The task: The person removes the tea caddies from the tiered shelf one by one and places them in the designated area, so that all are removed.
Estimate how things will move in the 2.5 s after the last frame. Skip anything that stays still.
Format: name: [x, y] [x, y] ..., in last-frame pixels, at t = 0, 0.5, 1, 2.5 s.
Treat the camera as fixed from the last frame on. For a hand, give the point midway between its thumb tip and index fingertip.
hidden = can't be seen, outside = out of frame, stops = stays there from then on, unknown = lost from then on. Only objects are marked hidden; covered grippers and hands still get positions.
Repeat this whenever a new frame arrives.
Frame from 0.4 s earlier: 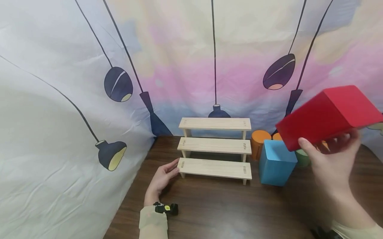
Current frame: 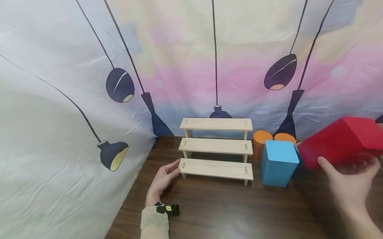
red rectangular tea caddy: [341, 143] [336, 162] [331, 167] hidden
right hand: [338, 152] [336, 167] [332, 173] unknown

